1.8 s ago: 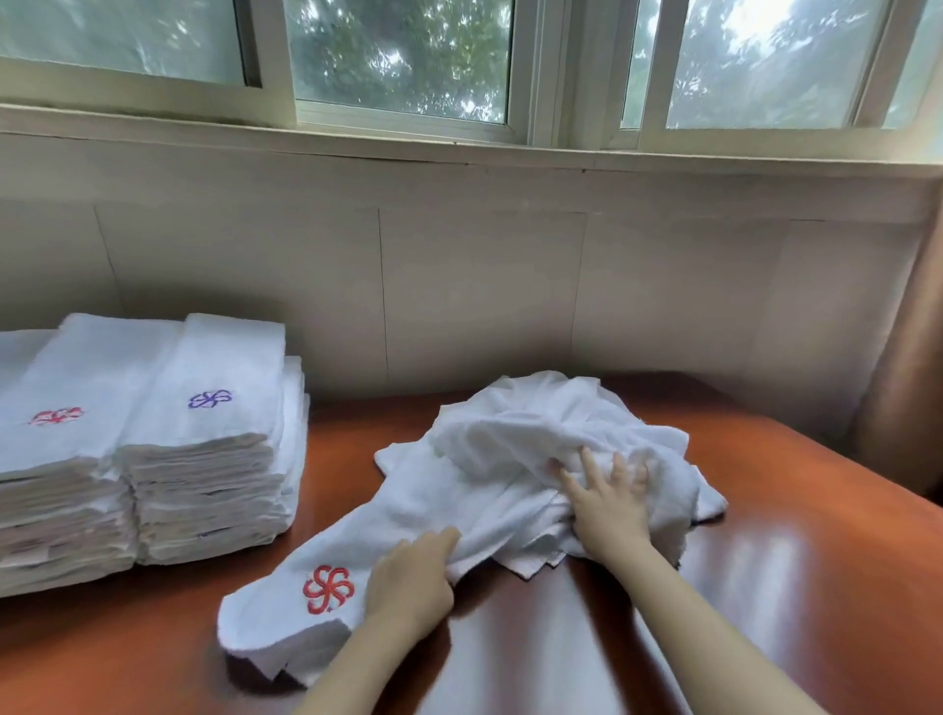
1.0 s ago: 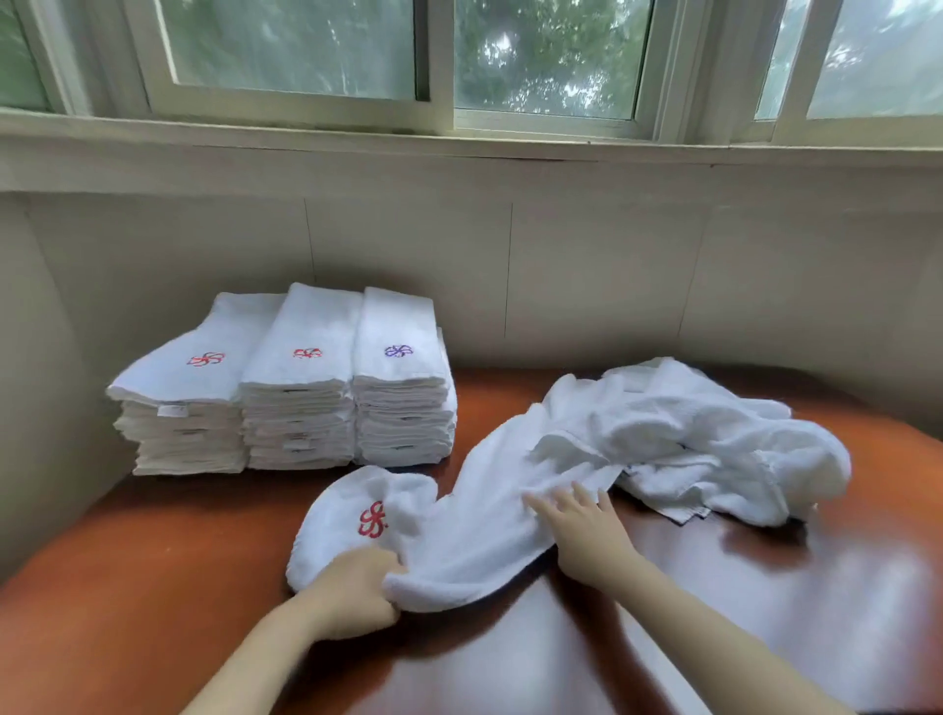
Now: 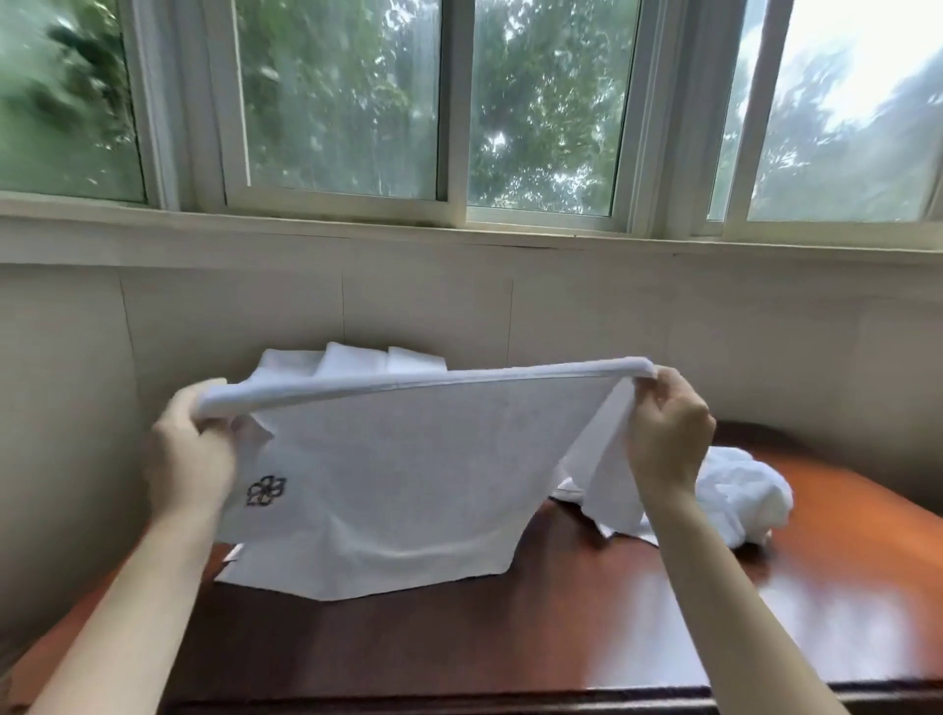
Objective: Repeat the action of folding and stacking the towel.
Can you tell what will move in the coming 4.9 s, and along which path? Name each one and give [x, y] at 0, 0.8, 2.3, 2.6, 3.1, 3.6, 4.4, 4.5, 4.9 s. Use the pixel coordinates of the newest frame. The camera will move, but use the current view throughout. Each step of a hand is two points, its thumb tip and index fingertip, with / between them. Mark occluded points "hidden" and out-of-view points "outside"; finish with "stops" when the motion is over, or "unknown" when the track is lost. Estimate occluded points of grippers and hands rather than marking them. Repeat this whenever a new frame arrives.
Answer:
white towel with red flower logo: [420, 472] [433, 591] [388, 583] [440, 625] [444, 630] [423, 611] [510, 635] [511, 639] [500, 652]
left hand: [229, 408]/[228, 382] [345, 554]/[339, 529] [169, 481]/[196, 497] [146, 618]/[158, 586] [144, 591]/[151, 580] [528, 556]/[519, 544] [534, 562]/[521, 534] [529, 552]/[513, 523] [524, 612]/[520, 585]
right hand: [649, 375]/[631, 386] [505, 551]/[513, 525] [531, 486]/[525, 482] [508, 561]/[516, 584] [555, 576]/[551, 549] [642, 557]/[651, 540] [680, 555]/[678, 555] [684, 560]/[685, 564] [693, 564]/[684, 564]

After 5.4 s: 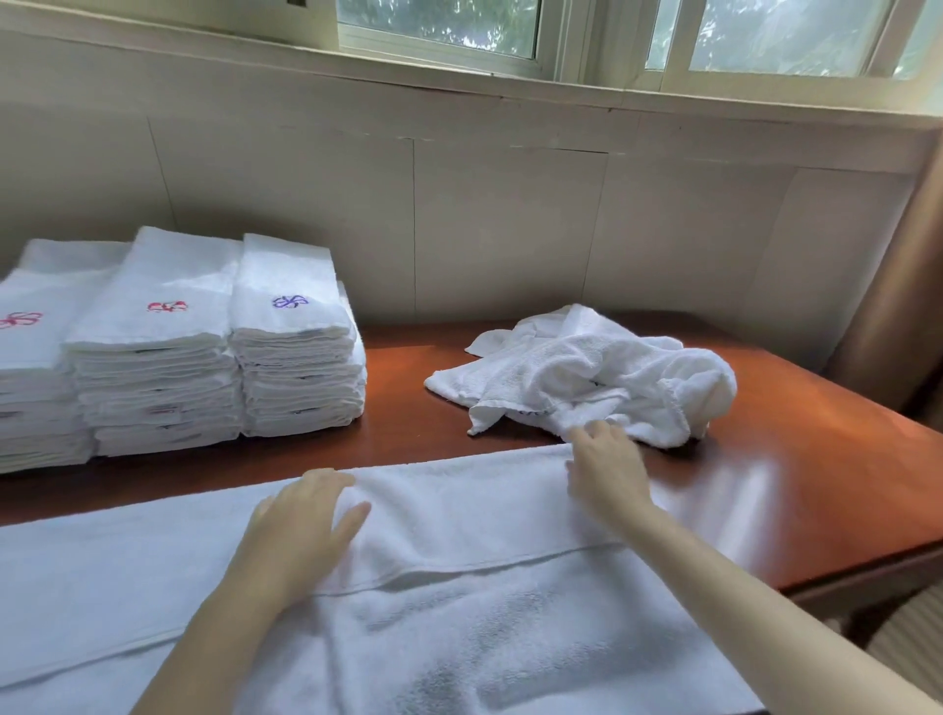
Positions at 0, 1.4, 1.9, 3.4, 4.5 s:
white towel with red flower logo: [376, 582] [365, 586] [296, 535] [367, 531] [380, 525]
left hand: [364, 497]/[359, 474] outside outside [373, 487]/[358, 458] [394, 496]/[376, 461]
right hand: [572, 455]/[570, 432] outside/[180, 702] [387, 451]/[388, 465] [648, 487]/[645, 494] [627, 467]/[616, 441]

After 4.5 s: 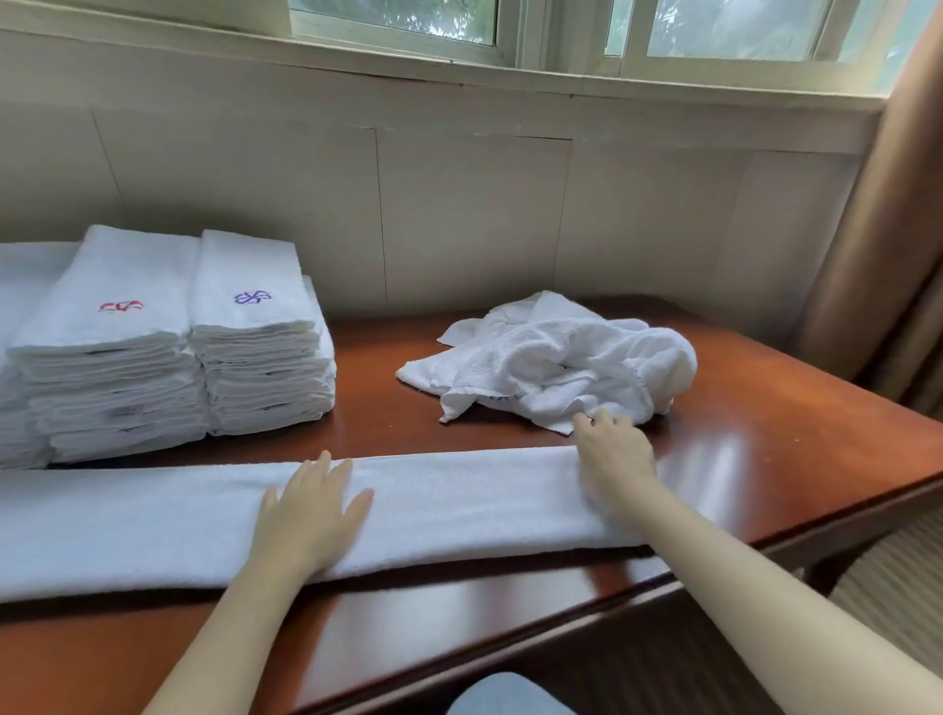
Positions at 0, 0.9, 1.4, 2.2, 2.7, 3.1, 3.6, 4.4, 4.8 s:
white towel with red flower logo: [354, 516] [385, 509] [408, 496] [479, 499] [473, 504] [453, 502] [436, 493] [407, 560] [287, 518]
left hand: [366, 486]/[347, 453] outside [335, 454]/[344, 400] [359, 477]/[301, 461] [365, 495]/[324, 518] [342, 497]/[337, 509] [265, 467]/[192, 466] [311, 500]/[324, 456] [116, 474]/[173, 433]
right hand: [594, 445]/[584, 421] [250, 521]/[259, 497] [422, 411]/[383, 449] [599, 479]/[606, 483] [625, 476]/[635, 447] [498, 487]/[497, 456] [464, 466]/[491, 450] [406, 469]/[379, 450] [283, 439]/[251, 362]

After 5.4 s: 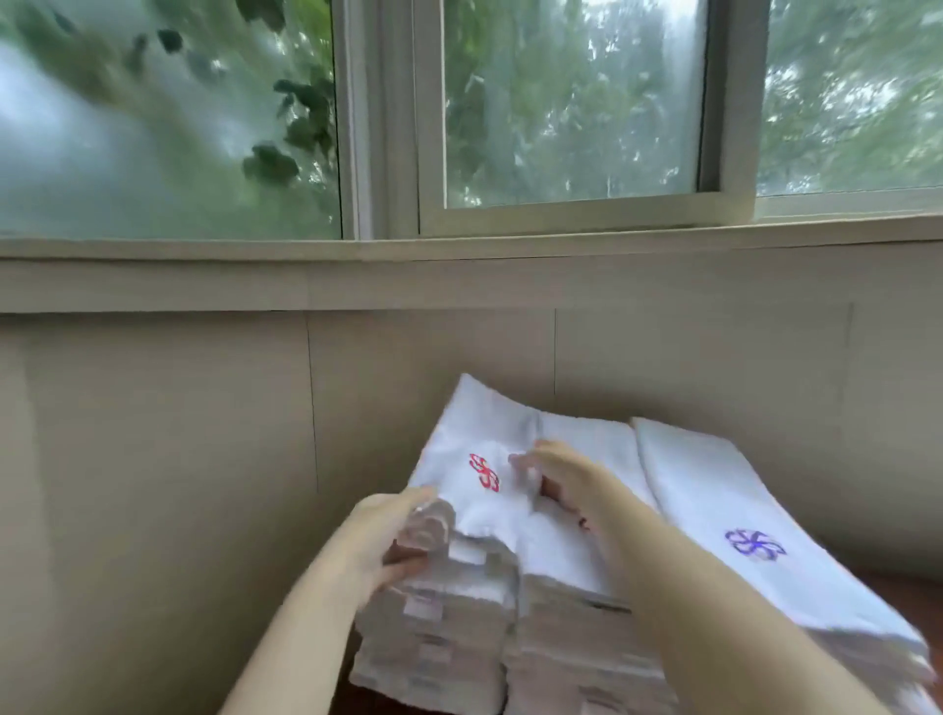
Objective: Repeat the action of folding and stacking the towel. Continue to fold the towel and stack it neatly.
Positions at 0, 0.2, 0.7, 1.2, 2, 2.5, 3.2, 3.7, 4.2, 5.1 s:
white towel with red flower logo: [479, 464] [465, 470] [459, 490] [456, 492] [474, 466] stops
left hand: [432, 478]/[438, 502] [400, 486]/[408, 500] [390, 538]/[364, 538] [354, 534]/[335, 511] outside outside outside unknown
right hand: [510, 472]/[509, 461] [484, 463]/[493, 434] [498, 492]/[507, 492] [459, 477]/[483, 465] outside outside unknown

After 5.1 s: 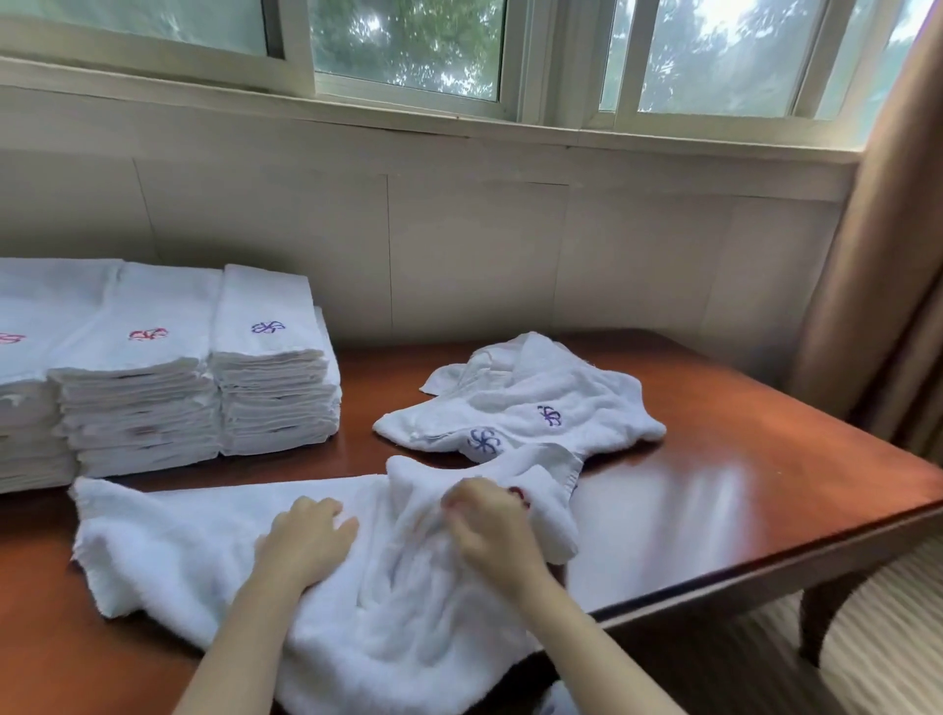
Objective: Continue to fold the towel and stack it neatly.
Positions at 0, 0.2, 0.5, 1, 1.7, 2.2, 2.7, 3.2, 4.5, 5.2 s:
white towel with red flower logo: [361, 575] [372, 571] [318, 579] [389, 549] [343, 586] [357, 616] [353, 574] [310, 403] [333, 579] [316, 588]
bunch of white towels with purple logos: [530, 401] [530, 401] [530, 401] [561, 371] [571, 399] stops
left hand: [350, 510]/[342, 503] [358, 500]/[352, 487] [413, 507]/[400, 474] [404, 488]/[380, 443] [235, 527]/[242, 522] [157, 586]/[165, 574] [110, 510]/[161, 435] [43, 393]/[1, 415] [129, 607]/[108, 615] outside
right hand: [453, 513]/[440, 508] [461, 514]/[466, 493] [453, 448]/[442, 454] [515, 417]/[524, 397] [461, 535]/[458, 519] [452, 535]/[463, 529] [454, 449]/[457, 446] [506, 372]/[509, 371] [374, 564]/[378, 540] [275, 517]/[266, 511]

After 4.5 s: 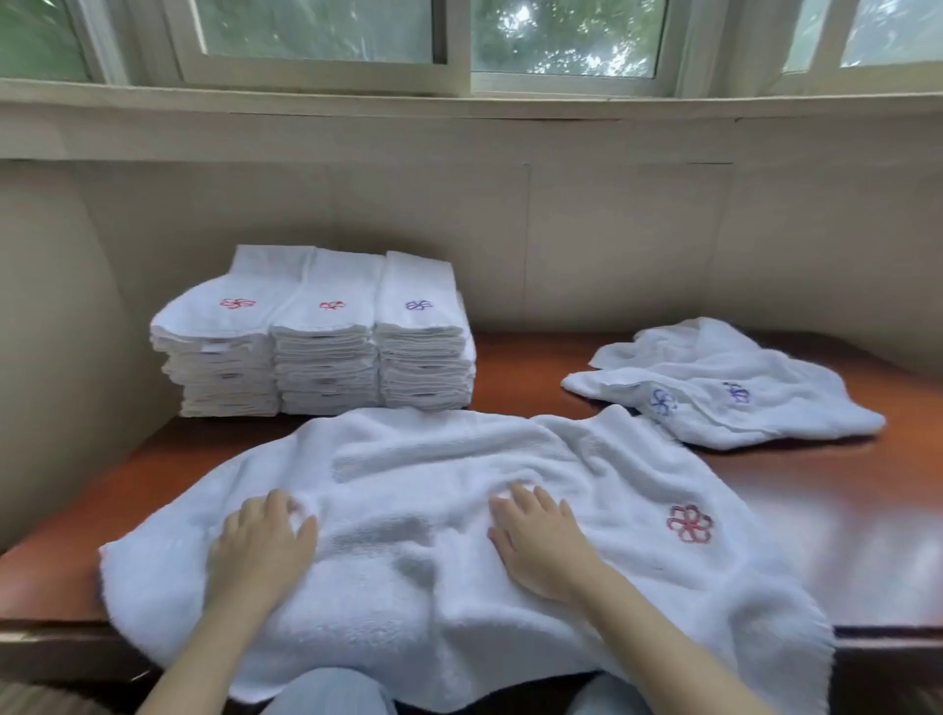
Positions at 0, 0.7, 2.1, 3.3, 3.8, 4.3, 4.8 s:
white towel with red flower logo: [449, 538] [413, 531] [435, 525] [413, 509] [406, 487] [419, 511] [414, 513]
left hand: [309, 513]/[294, 516] [198, 451]/[177, 469] [427, 453]/[415, 449] [186, 447]/[200, 431] [161, 388]/[169, 376] [110, 526]/[141, 516] [157, 503]/[177, 490]
right hand: [493, 523]/[498, 504] [413, 466]/[406, 461] [462, 464]/[472, 456] [502, 418]/[496, 413] [528, 358]/[524, 354] [554, 467]/[550, 458] [455, 472]/[447, 470]

